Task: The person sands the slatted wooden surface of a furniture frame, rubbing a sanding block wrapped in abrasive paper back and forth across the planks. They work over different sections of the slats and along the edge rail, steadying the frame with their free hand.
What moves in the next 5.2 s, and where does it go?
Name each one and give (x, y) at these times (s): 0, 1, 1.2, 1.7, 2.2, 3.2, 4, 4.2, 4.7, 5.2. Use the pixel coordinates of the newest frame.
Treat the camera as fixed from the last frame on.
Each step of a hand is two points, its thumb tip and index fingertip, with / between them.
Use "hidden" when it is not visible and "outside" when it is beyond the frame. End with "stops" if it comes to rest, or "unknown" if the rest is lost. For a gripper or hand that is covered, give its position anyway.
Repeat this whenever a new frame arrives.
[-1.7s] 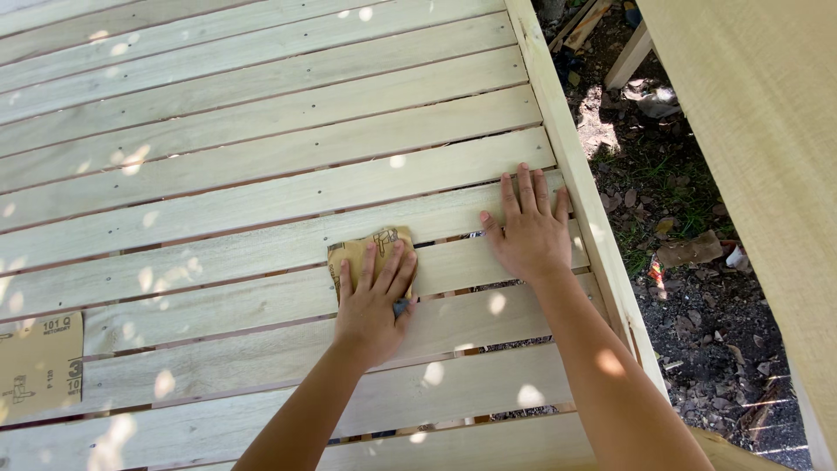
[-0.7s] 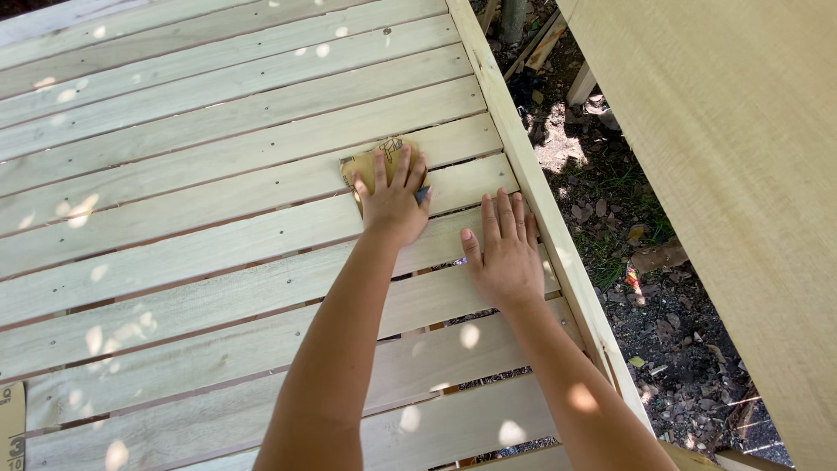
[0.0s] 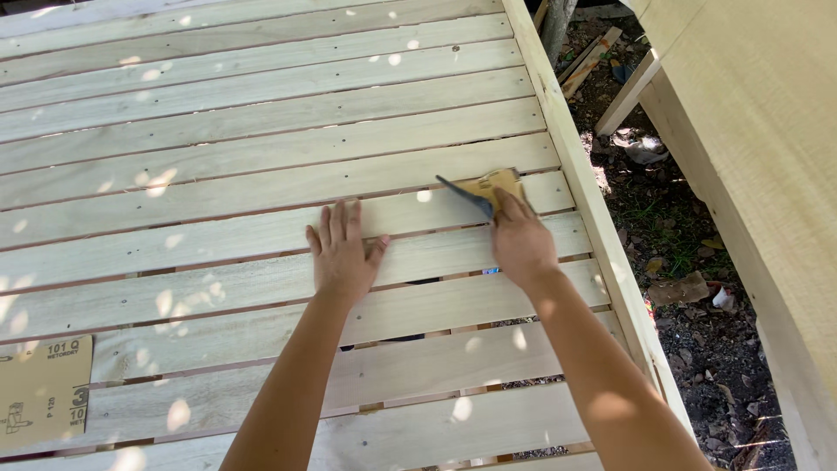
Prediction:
folded tan sandpaper with dark abrasive side: (488, 191) (403, 179) (503, 163) (478, 169) (445, 179) (532, 162) (436, 183) (535, 160) (540, 168) (534, 156)
left hand: (386, 235)/(359, 199) (346, 218)/(329, 185) (351, 218)/(336, 186) (348, 218)/(331, 182) (352, 211)/(337, 175) (353, 211)/(340, 179) (350, 204)/(331, 173) (352, 205)/(334, 177) stops
right hand: (494, 224)/(494, 208) (398, 211)/(391, 202) (481, 185)/(492, 183) (457, 192)/(459, 186) (431, 203)/(424, 191) (502, 182)/(510, 177) (418, 204)/(421, 198) (520, 178)/(532, 176) (540, 192)/(540, 174) (538, 194)/(538, 184)

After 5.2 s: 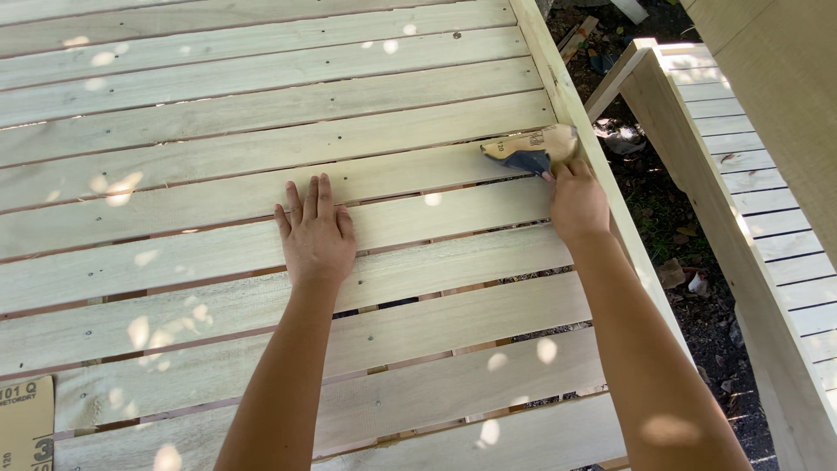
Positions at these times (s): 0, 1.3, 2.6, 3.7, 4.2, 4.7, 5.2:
folded tan sandpaper with dark abrasive side: (532, 148) (511, 157) (499, 174) (487, 177) (610, 144) (592, 176) (577, 176)
left hand: (342, 208)/(322, 176) (348, 209)/(334, 178) (349, 209)/(336, 174) (345, 210)/(334, 177) (464, 207)/(463, 188) (461, 193)/(467, 198) (455, 190)/(455, 193)
right hand: (537, 188)/(536, 177) (527, 179)/(518, 174) (488, 194)/(486, 183) (477, 201)/(462, 184) (587, 190)/(582, 157) (565, 222)/(561, 185) (551, 232)/(537, 193)

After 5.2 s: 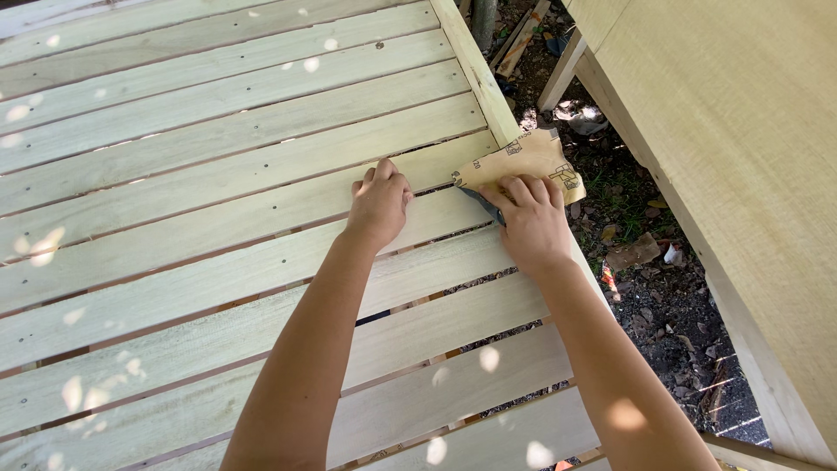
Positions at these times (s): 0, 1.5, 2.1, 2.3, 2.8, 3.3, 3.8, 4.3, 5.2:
folded tan sandpaper with dark abrasive side: (521, 167) (503, 168) (457, 170) (432, 176) (445, 171) (477, 161) (458, 167) (440, 174) (388, 203)
left hand: (406, 194)/(408, 197) (407, 195)/(405, 202) (301, 237)/(283, 224) (309, 231)/(295, 217) (314, 227)/(301, 214) (316, 227)/(304, 212) (320, 227)/(306, 212) (317, 226)/(304, 208) (305, 223)/(298, 204)
right hand: (504, 225)/(485, 189) (480, 220)/(462, 189) (434, 202)/(432, 192) (409, 209)/(406, 200) (425, 198)/(429, 191) (442, 184)/(443, 179) (431, 192)/(435, 187) (411, 203)/(418, 197) (367, 241)/(368, 233)

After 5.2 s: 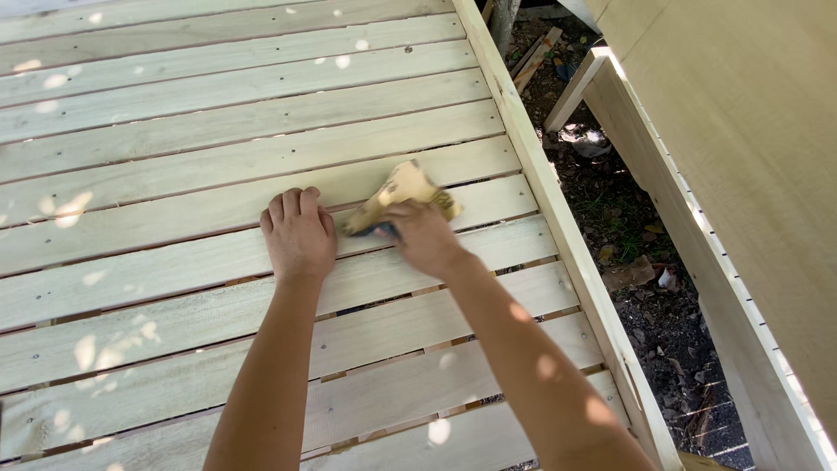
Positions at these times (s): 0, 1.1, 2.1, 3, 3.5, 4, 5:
folded tan sandpaper with dark abrasive side: (402, 200) (442, 179) (448, 179) (435, 178) (433, 181) (466, 180) (426, 184)
left hand: (320, 213)/(314, 194) (472, 216)/(481, 189) (477, 202)/(458, 213) (459, 200)/(433, 215) (463, 198)/(443, 210) (489, 200)/(473, 205) (457, 203)/(444, 205)
right hand: (379, 235)/(379, 228) (537, 200)/(550, 210) (523, 196)/(546, 210) (520, 194)/(545, 207) stops

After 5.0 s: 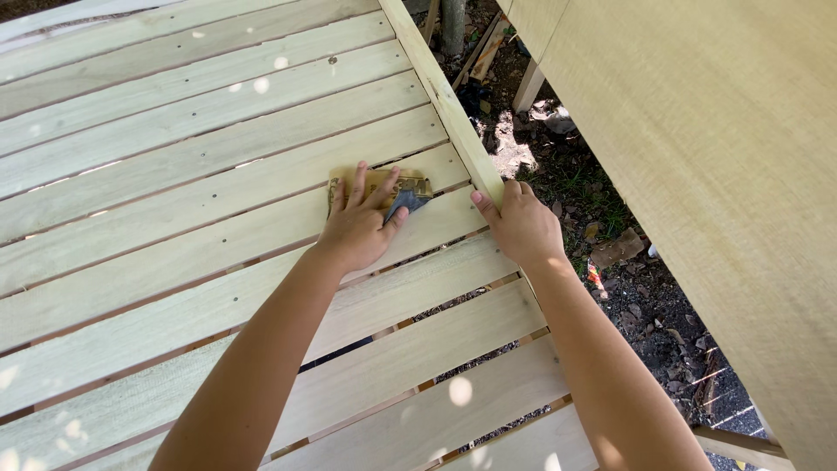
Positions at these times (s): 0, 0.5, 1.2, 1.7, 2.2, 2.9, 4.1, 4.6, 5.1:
folded tan sandpaper with dark abrasive side: (378, 191) (372, 195) (405, 184) (378, 192) (367, 200) (345, 195) (335, 294) (350, 291) (286, 207)
left hand: (412, 209)/(404, 209) (400, 210)/(395, 209) (434, 209)/(421, 210) (412, 212)/(401, 214) (396, 220)/(391, 216) (389, 209)/(381, 176) (371, 321)/(373, 281) (387, 305)/(380, 266) (329, 210)/(310, 178)
right hand: (475, 193)/(510, 199) (474, 192)/(510, 197) (477, 193)/(504, 160) (471, 194)/(490, 150) (469, 195)/(494, 151) (474, 181)/(494, 144) (431, 254)/(445, 210) (433, 262)/(452, 217) (375, 232)/(396, 186)

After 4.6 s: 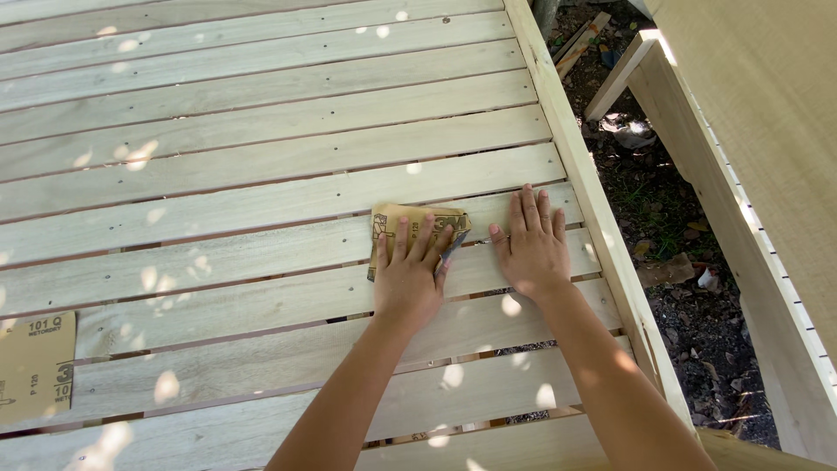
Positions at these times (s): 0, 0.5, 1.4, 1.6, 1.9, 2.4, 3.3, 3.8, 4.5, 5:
folded tan sandpaper with dark abrasive side: (416, 234) (374, 152) (356, 118) (365, 169) (352, 130) (349, 137) (332, 162) (337, 155) (340, 205) (335, 196)
left hand: (447, 253)/(446, 220) (411, 161)/(399, 131) (392, 124)/(382, 100) (397, 180)/(393, 152) (392, 140)/(386, 116) (391, 145)/(378, 120) (381, 147)/(361, 122) (386, 138)/(360, 115) (395, 192)/(370, 163) (390, 180)/(366, 152)
right hand: (495, 225)/(519, 190) (448, 188)/(474, 153) (433, 173)/(461, 138) (432, 171)/(460, 135) (431, 173)/(459, 137) (432, 172)/(458, 135) stops

